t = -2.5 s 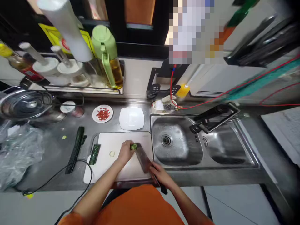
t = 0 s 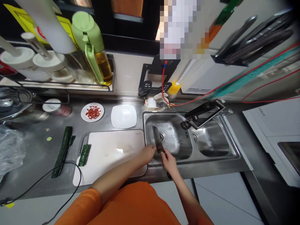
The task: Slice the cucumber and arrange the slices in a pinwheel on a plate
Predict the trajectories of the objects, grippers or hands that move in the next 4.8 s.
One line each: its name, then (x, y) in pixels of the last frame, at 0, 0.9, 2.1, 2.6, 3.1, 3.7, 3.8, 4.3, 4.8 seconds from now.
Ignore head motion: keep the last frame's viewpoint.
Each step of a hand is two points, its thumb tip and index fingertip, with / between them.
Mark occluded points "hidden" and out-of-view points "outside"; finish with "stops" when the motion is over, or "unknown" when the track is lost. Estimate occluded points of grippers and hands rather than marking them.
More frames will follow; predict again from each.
kitchen knife with black handle: (160, 148) (156, 148) (125, 150) (127, 158) (128, 157) (127, 156) (127, 156) (125, 154) (122, 151)
short cucumber section: (84, 155) (84, 155) (112, 155) (113, 155) (114, 154) (113, 153) stops
left hand: (154, 151)/(155, 152) (107, 143)/(106, 138) (117, 157)/(117, 151) stops
right hand: (161, 152)/(159, 151) (156, 152)/(155, 151) (132, 157)/(126, 154) (136, 166)/(130, 160) (136, 165)/(130, 160) (135, 162)/(130, 162) (135, 162)/(130, 161) (133, 160)/(128, 160) (129, 157)/(125, 157)

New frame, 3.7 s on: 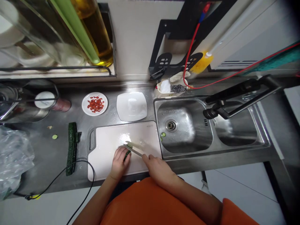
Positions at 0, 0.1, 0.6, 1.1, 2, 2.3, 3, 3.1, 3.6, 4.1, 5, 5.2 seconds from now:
kitchen knife with black handle: (141, 154) (141, 154) (139, 152) (134, 148) (142, 155) (142, 155) (138, 151) (137, 150) (133, 147) (137, 151) stops
right hand: (152, 162)/(145, 160) (151, 161)/(145, 160) (149, 159)/(143, 158) (143, 154)/(138, 153) (152, 163)/(145, 159) (152, 163)/(145, 160) (147, 158)/(141, 156) (147, 157)/(140, 155) (142, 153)/(135, 149) (148, 159)/(141, 155) stops

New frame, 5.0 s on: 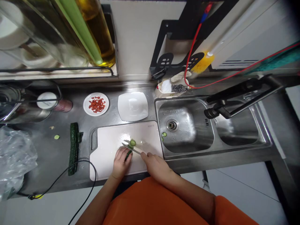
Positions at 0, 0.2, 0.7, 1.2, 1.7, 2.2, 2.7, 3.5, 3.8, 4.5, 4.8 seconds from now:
kitchen knife with black handle: (140, 153) (139, 151) (133, 148) (139, 150) (141, 154) (141, 154) (139, 152) (134, 147) (137, 147) (140, 153) (140, 153)
right hand: (149, 159)/(143, 157) (148, 158)/(142, 156) (142, 153)/(137, 152) (150, 159)/(143, 155) (151, 162)/(145, 159) (151, 162)/(144, 159) (150, 160)/(144, 158) (142, 153)/(137, 151) (145, 154)/(139, 150) (150, 162)/(144, 159) (150, 161)/(144, 159)

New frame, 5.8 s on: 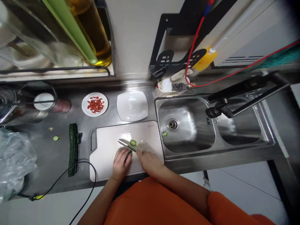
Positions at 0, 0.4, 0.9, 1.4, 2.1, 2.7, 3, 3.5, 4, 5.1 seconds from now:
right hand: (143, 156)/(139, 154) (142, 154)/(136, 150) (149, 160)/(142, 156) (149, 162)/(143, 160) (146, 159)/(141, 158) (142, 154)/(136, 152) (146, 156)/(139, 150) (148, 162)/(143, 160) (147, 161)/(142, 159) (147, 157)/(140, 150)

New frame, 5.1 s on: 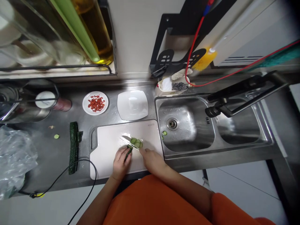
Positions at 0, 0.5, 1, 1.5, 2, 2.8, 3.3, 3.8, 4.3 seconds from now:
kitchen knife with black handle: (138, 148) (139, 153) (138, 152) (135, 149) (135, 147) (147, 154) (149, 160) (149, 161) (145, 157)
short cucumber section: (127, 154) (127, 155) (127, 155) (127, 154) (127, 154) (99, 148) stops
left hand: (129, 154)/(131, 148) (129, 154)/(130, 150) (129, 154)/(130, 150) (129, 154)/(131, 149) (127, 154)/(129, 149) (122, 145)/(121, 141) (137, 148)/(135, 147) (137, 149)/(137, 150) (117, 144)/(118, 142)
right hand: (147, 156)/(140, 148) (148, 160)/(143, 158) (147, 159)/(142, 158) (143, 154)/(139, 153) (142, 153)/(136, 150) (152, 158)/(147, 155) (155, 163)/(150, 160) (154, 164)/(149, 162) (152, 163)/(149, 162)

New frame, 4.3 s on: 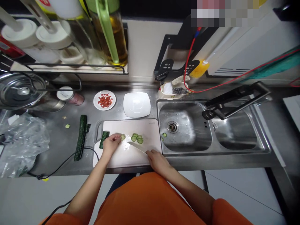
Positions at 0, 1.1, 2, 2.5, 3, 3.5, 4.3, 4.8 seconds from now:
kitchen knife with black handle: (145, 151) (141, 148) (139, 148) (136, 148) (136, 148) (138, 151) (144, 153) (147, 154)
round cucumber slice: (123, 137) (125, 139) (124, 138) (124, 138) (124, 139) (125, 138) (120, 130) (119, 129)
left hand: (120, 137)/(121, 136) (126, 140)/(127, 137) (124, 142)/(122, 138) (124, 141)/(123, 137) (124, 141)/(123, 137) (124, 141)/(123, 137) (118, 130)/(119, 129) (133, 138)/(132, 135)
right hand: (150, 156)/(148, 156) (147, 156)/(143, 151) (146, 156)/(141, 151) (142, 157)/(137, 152) (142, 157)/(137, 152) (144, 162)/(139, 154) (153, 163)/(146, 157) (157, 164)/(149, 158)

